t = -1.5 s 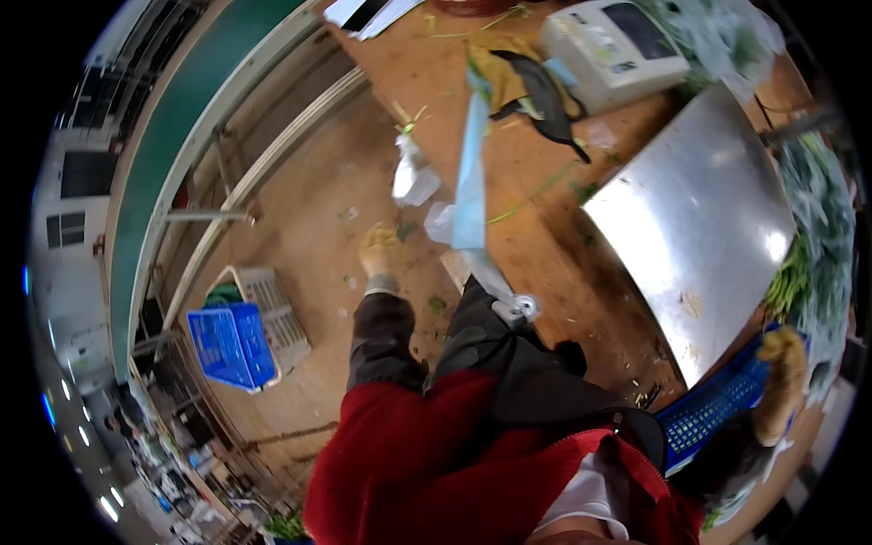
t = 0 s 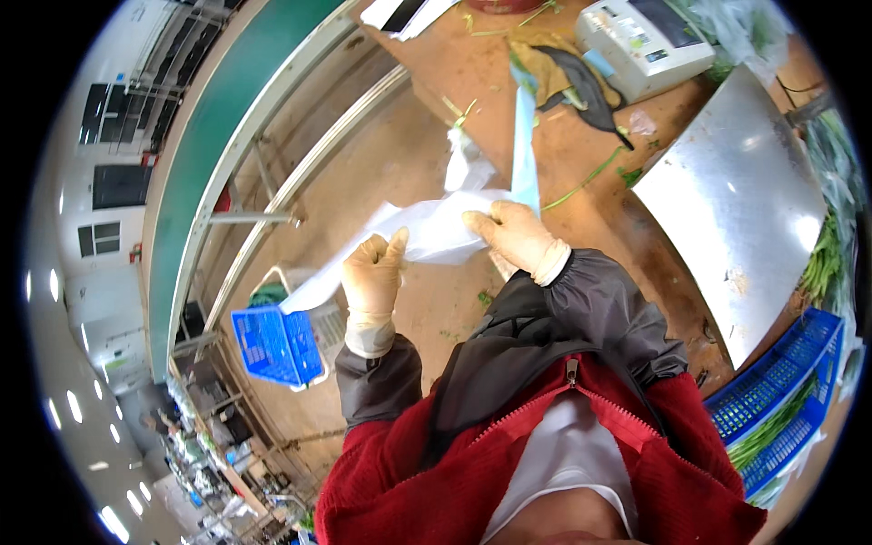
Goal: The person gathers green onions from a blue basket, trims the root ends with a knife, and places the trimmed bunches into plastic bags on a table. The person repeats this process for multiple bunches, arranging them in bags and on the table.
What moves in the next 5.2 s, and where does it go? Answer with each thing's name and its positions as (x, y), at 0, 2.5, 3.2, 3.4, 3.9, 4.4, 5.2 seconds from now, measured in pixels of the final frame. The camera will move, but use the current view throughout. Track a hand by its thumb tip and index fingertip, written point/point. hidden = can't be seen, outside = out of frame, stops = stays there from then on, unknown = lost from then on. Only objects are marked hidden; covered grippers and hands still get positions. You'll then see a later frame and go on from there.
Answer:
translucent white plastic bag: (422, 232) (831, 234) (819, 205) stops
bunch of green onions: hidden hidden hidden hidden (757, 431) (777, 427) (782, 438)
right hand: (466, 221)/(477, 226) (850, 355)/(854, 346) (732, 471)/(730, 474) (734, 466)/(723, 471) (725, 431)/(725, 446) (738, 465)/(731, 472) (760, 456)/(766, 463)

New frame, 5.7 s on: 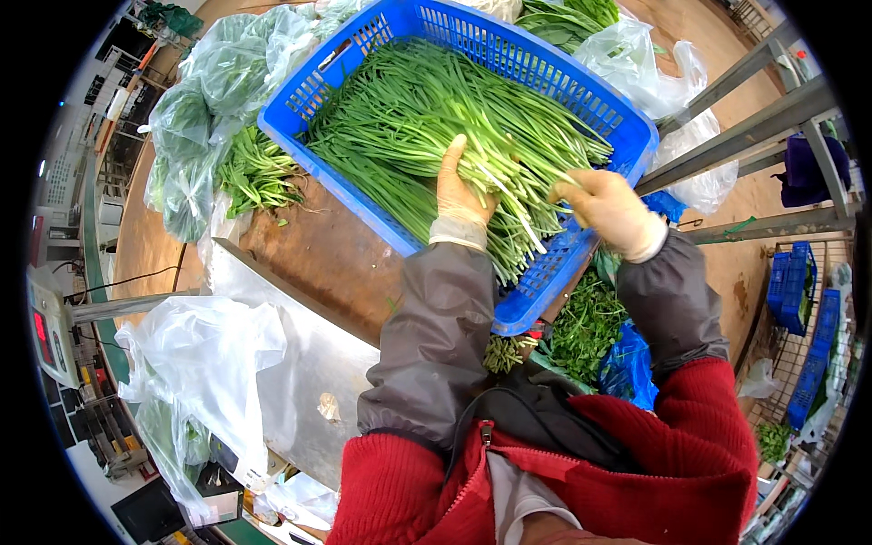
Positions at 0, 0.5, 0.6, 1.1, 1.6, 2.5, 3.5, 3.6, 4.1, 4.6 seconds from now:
bunch of green onions: (443, 129) (434, 129) (444, 122) (435, 128) (404, 171) (280, 420) (305, 411) (305, 411) (305, 411) (297, 422)
left hand: (459, 136)/(486, 130) (439, 134)/(482, 122) (447, 131)/(492, 120) (475, 141)/(487, 136) (407, 195)/(463, 152) (346, 434)/(340, 401) (371, 450)/(365, 433) (373, 450)/(366, 433) (374, 446)/(367, 428) (367, 460)/(367, 439)

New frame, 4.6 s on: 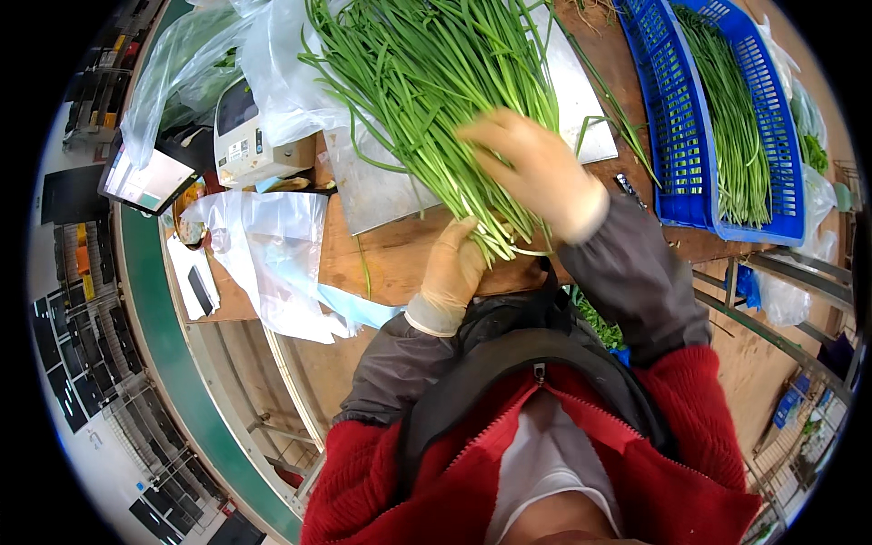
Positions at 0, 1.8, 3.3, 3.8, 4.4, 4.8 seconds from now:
bunch of green onions: (443, 109) (462, 114) (458, 101) (460, 104) (473, 85) (488, 85)
left hand: (473, 218)/(489, 199) (472, 202)/(490, 195) (500, 200)/(537, 176) (501, 206)/(540, 179) (494, 203)/(505, 188) (585, 270)/(582, 244)
right hand: (484, 154)/(465, 133) (665, 320)/(668, 294) (553, 216)/(556, 226) (642, 269)/(646, 274) (543, 187)/(559, 187) (539, 202)/(536, 184)

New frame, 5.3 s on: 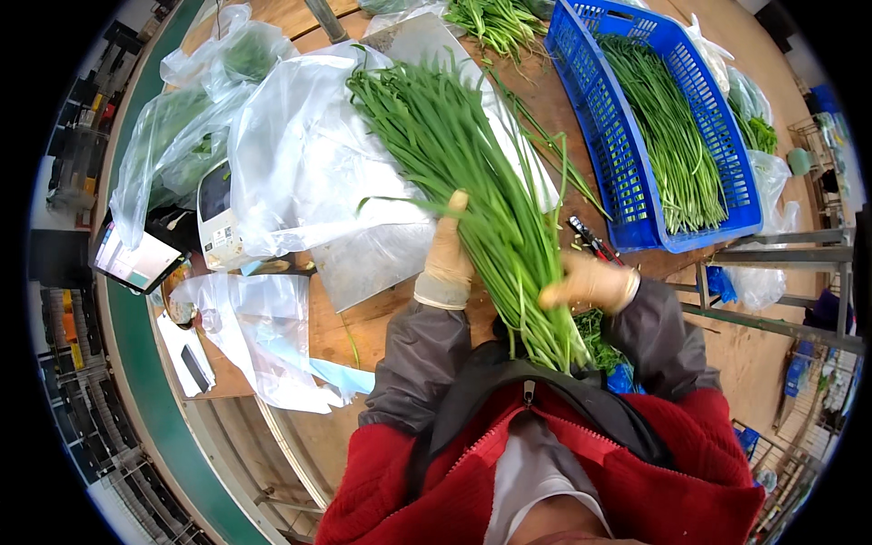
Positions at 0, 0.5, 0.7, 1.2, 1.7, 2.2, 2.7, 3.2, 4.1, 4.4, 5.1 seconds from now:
translucent white plastic bag: (311, 157) (311, 157) (311, 157) (311, 157) (311, 157) (331, 184) (312, 229) stops
bunch of green onions: (477, 198) (534, 106) (501, 56) (466, 35) (513, 57) (505, 42) (412, 162) (401, 165) (408, 163) (412, 163) (422, 172)
left hand: (457, 192)/(482, 184) (556, 74)/(519, 31) (532, 39)/outside (481, 47)/(454, 12) outside (373, 155)/(367, 132) (436, 237)/(482, 209) (445, 237)/(479, 215) (459, 225)/(485, 217) (460, 226)/(486, 212) (448, 232)/(483, 198)
right hand: (543, 301)/(515, 269) (516, 161)/(506, 65) (524, 95)/(470, 17) (457, 123)/(424, 40) outside outside (413, 121)/(408, 141) (474, 219)/(465, 204) (479, 240)/(476, 224) (486, 255)/(481, 247) (521, 308)/(520, 295)

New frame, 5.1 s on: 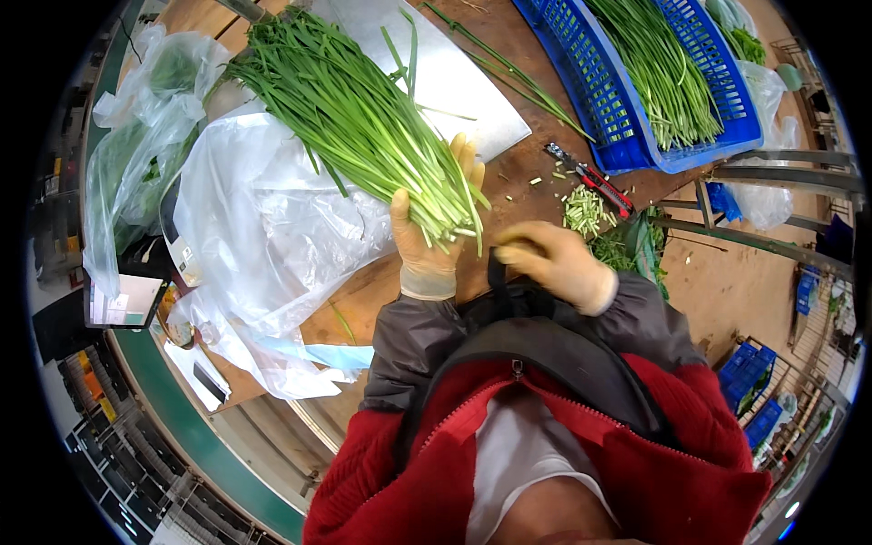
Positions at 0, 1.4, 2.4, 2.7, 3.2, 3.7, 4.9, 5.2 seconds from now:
bunch of green onions: (361, 129) (359, 130) (352, 129) (345, 129) (349, 119) (359, 104) (371, 83) (346, 58)
left hand: (402, 189)/(439, 141) (410, 195)/(446, 162) (408, 193)/(438, 157) (399, 203)/(439, 157) (390, 205)/(432, 160) (413, 194)/(438, 160) (395, 221)/(408, 224) (271, 202)/(295, 178)
right hand: (505, 257)/(504, 241) (466, 193)/(489, 185) (471, 145)/(464, 143) (616, 209)/(607, 213) (457, 159)/(468, 123) (539, 136)/(545, 140) (384, 211)/(354, 214) (355, 143)/(314, 105)

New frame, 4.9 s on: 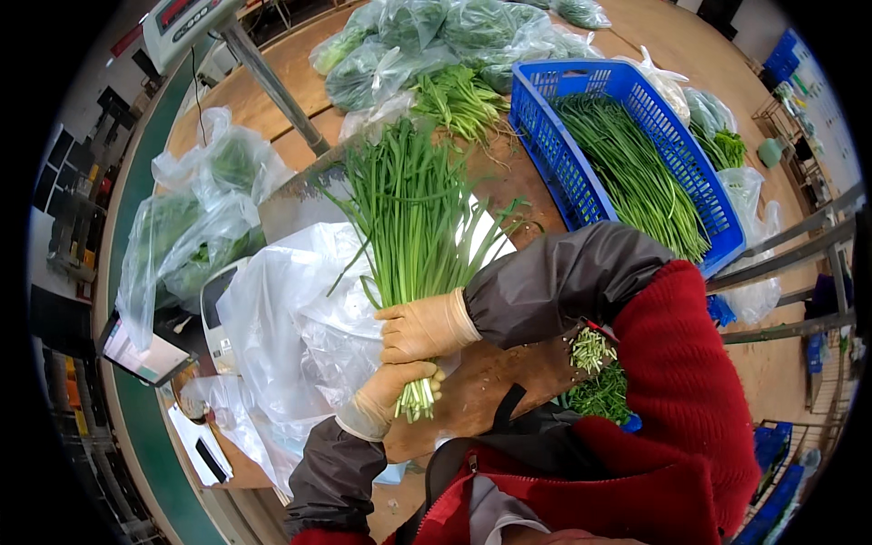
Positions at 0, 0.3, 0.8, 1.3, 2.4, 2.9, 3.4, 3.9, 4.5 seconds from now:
translucent white plastic bag: (300, 320) (300, 320) (300, 320) (300, 320) (300, 320) (300, 320) (300, 320) (300, 320) (327, 294)
bunch of green onions: (413, 245) (411, 246) (609, 313) (519, 437) (485, 391) (518, 412) (533, 402) (548, 361) (412, 432)
red and black utility knife: (587, 327) (587, 327) hidden hidden (581, 396) (612, 419) (590, 369) (573, 288) (573, 288)
left hand: (428, 366)/(437, 368) (324, 335)/(344, 316) (563, 316)/(487, 134) (532, 407)/(550, 359) (550, 380)/(539, 369) (552, 384)/(541, 370) (558, 389)/(563, 373) (577, 328)/(564, 304) (259, 283)/(255, 257)
right hand: (418, 356)/(394, 356) (412, 311)/(388, 282) (571, 300)/(542, 218) (535, 414)/(554, 325) (578, 399)/(586, 391) (606, 421)/(613, 413) (591, 374)/(598, 364) (525, 412)/(507, 340) (400, 442)/(367, 412)

